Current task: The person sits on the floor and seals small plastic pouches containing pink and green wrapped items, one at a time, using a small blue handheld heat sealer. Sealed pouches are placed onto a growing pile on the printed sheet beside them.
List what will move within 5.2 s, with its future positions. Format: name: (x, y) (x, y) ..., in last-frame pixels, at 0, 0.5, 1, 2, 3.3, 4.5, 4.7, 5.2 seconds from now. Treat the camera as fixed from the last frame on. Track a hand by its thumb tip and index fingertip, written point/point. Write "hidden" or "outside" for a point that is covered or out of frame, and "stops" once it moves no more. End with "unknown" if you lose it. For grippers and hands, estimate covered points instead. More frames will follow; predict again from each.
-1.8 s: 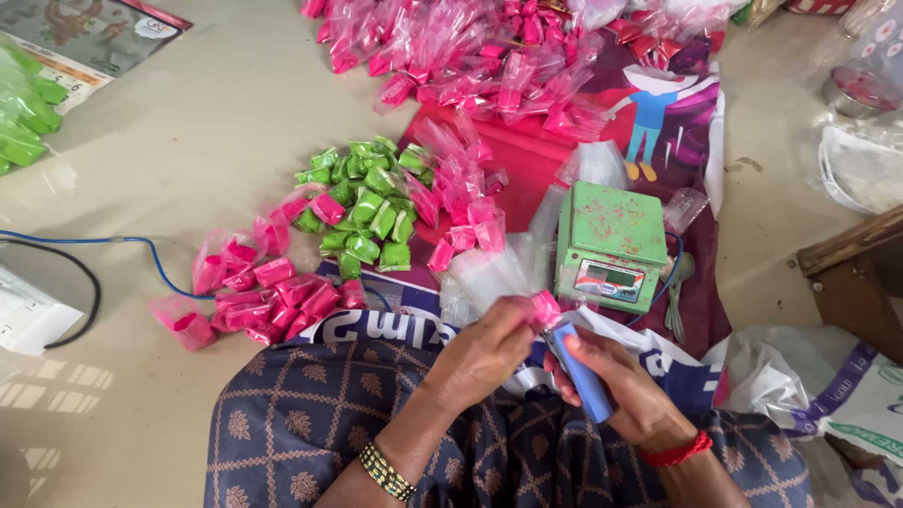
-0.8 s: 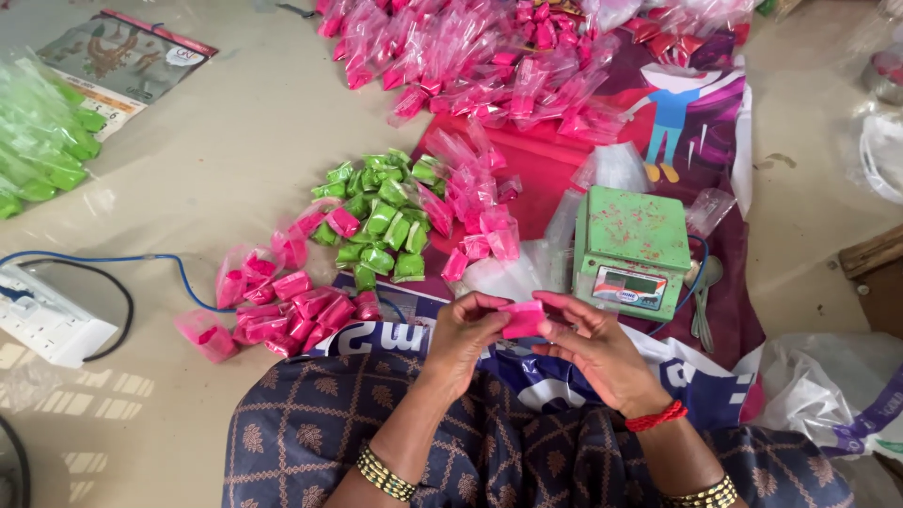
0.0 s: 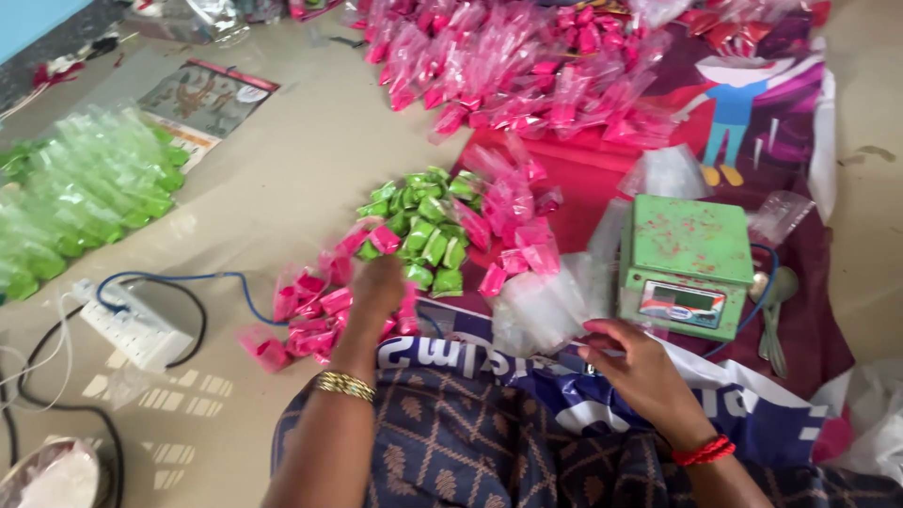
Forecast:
folded pink pouch: (436, 313) (342, 278) stops
clear pouch with pink contents: (542, 255) (542, 255) (535, 316) (525, 329) (547, 323) (554, 333) stops
left hand: (394, 276)/(396, 275) (531, 264)/(528, 240) (524, 315)/(525, 316) (519, 332)/(517, 302) (533, 322)/(531, 316) (536, 337)/(536, 326) (534, 336)/(535, 327) (527, 337)/(530, 330)
right hand: (585, 352)/(586, 329) (586, 349)/(590, 325) (580, 351)/(586, 333) (518, 363)/(530, 300) (549, 332)/(558, 295) (553, 333)/(560, 325) (554, 332)/(558, 324) (547, 341)/(548, 325)

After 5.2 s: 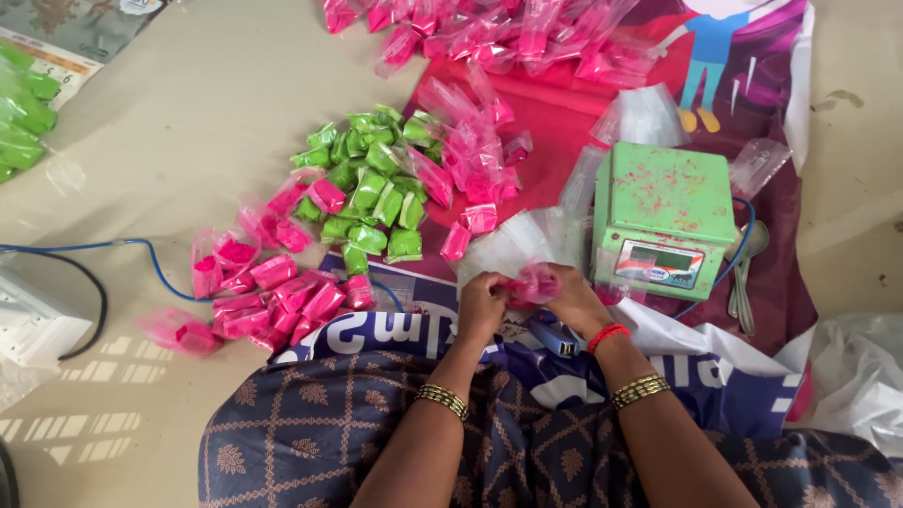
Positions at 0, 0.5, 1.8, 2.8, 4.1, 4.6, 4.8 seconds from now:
left hand: (505, 288)/(508, 281) (511, 296)/(513, 281) (515, 296)/(506, 261) (529, 294)/(525, 276) (517, 286)/(510, 261) (519, 306)/(521, 269) (515, 298)/(520, 279)
right hand: (528, 292)/(528, 275) (537, 289)/(533, 278) (531, 304)/(530, 279) (546, 302)/(549, 265) (551, 276)/(548, 264) (533, 302)/(536, 278) (539, 295)/(537, 282)

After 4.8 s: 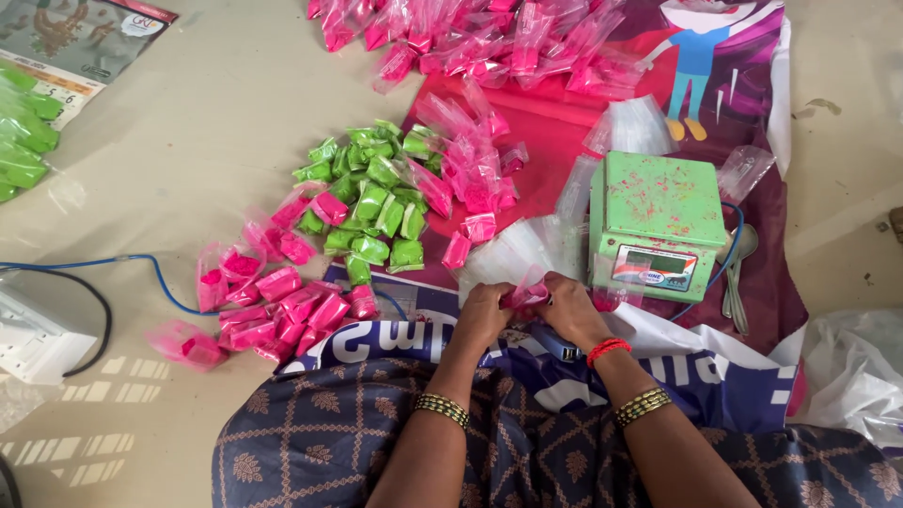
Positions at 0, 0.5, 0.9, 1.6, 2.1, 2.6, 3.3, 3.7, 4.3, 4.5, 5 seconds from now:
clear pouch with pink contents: (526, 298) (529, 299) (525, 305) (581, 400) outside outside outside outside outside outside outside
left hand: (510, 309)/(514, 289) (509, 304)/(515, 294) (506, 304)/(515, 296) (518, 398)/(555, 352) outside/(576, 502) outside outside outside outside outside (610, 500)/(634, 466)
right hand: (534, 306)/(532, 292) (540, 300)/(528, 292) (531, 302)/(530, 295) (625, 424)/(614, 372) outside outside outside outside outside outside outside

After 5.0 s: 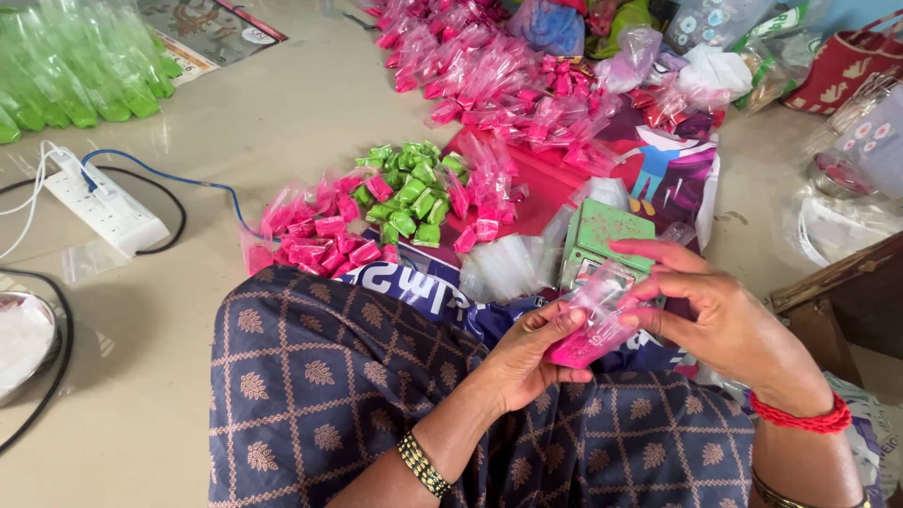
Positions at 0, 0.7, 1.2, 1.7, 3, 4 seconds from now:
clear pouch with pink contents: (593, 327) (583, 318) (572, 297) (560, 285) (530, 269) (519, 276)
left hand: (577, 313)/(591, 313) (572, 299)/(596, 304) (565, 274)/(588, 285) (562, 282)/(557, 271) (525, 277)/(526, 269) (511, 281)/(513, 269)
right hand: (629, 326)/(624, 311) (612, 315)/(608, 300) (596, 280)/(589, 264) (573, 269)/(567, 259) (537, 271)/(535, 267) (520, 269)/(522, 237)

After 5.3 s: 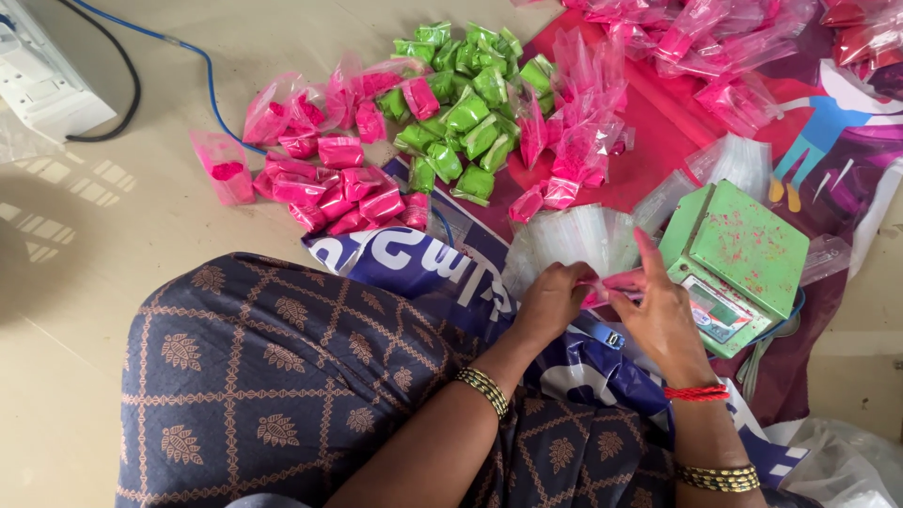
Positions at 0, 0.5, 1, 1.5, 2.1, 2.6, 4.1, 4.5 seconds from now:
left hand: (589, 286)/(592, 276) (594, 286)/(592, 279) (599, 284)/(598, 277) (604, 284)/(605, 274) (571, 290)/(572, 279) (577, 293)/(577, 281) (590, 284)/(590, 280) (595, 289)/(598, 280)
right hand: (609, 291)/(641, 228) (615, 291)/(634, 235) (618, 288)/(633, 245) (616, 288)/(622, 273) (611, 280)/(616, 273) (625, 314)/(637, 291) (619, 303)/(611, 281) (616, 296)/(611, 287)

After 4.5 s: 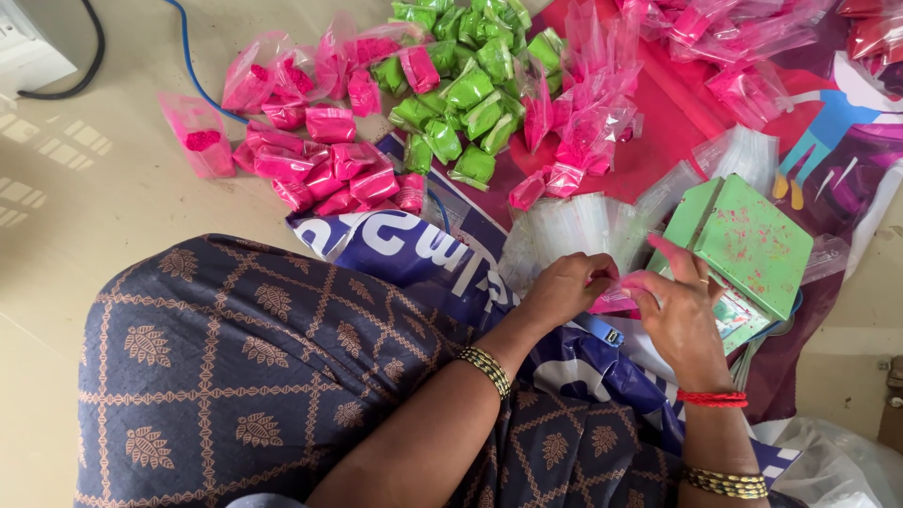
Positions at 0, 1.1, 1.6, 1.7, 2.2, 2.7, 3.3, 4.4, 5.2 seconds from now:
clear pouch with pink contents: (615, 296) (652, 293) (657, 314) (663, 316) (685, 354) (680, 291) (685, 301) (685, 348) (697, 325)
left hand: (610, 283)/(613, 274) (621, 295)/(620, 276) (648, 302)/(653, 291) (649, 299)/(660, 295) (671, 331)/(684, 316) (676, 276)/(672, 284) (685, 295)/(684, 302) (708, 318)/(711, 313) (725, 294)/(737, 277)
right hand: (632, 292)/(628, 283) (689, 275)/(694, 270) (696, 289)/(699, 281) (698, 296)/(699, 286) (735, 343)/(732, 335) (694, 334)/(720, 315) (693, 321)/(706, 309) (721, 335)/(738, 318) (687, 349)/(721, 319)

